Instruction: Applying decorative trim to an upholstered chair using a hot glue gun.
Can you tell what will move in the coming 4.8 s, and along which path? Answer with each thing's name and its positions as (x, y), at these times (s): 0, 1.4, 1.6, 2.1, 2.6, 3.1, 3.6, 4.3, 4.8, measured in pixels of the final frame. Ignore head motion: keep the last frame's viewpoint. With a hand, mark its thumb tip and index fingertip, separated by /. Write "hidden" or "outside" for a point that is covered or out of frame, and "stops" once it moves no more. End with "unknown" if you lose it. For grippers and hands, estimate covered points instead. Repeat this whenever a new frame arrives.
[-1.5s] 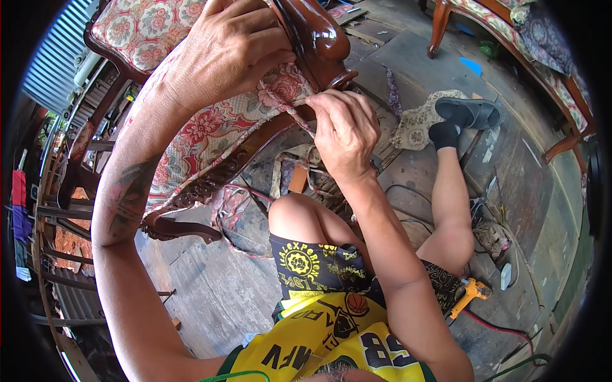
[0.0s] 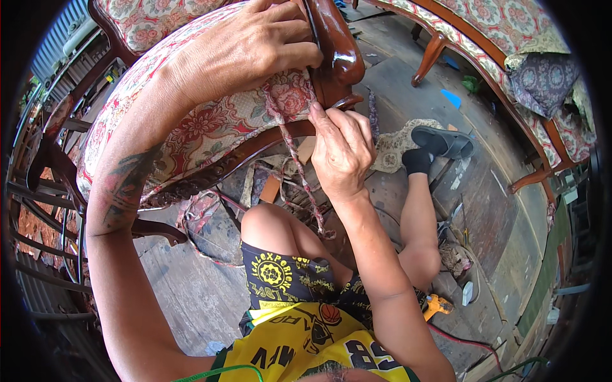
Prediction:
left hand: (289, 63)/(311, 57) (274, 67)/(299, 67) (280, 67)/(298, 63) (279, 73)/(304, 65) (309, 89)/(305, 71) (310, 92)/(302, 73) (308, 90)/(303, 72) (315, 79)/(300, 64) (315, 72)/(298, 54)

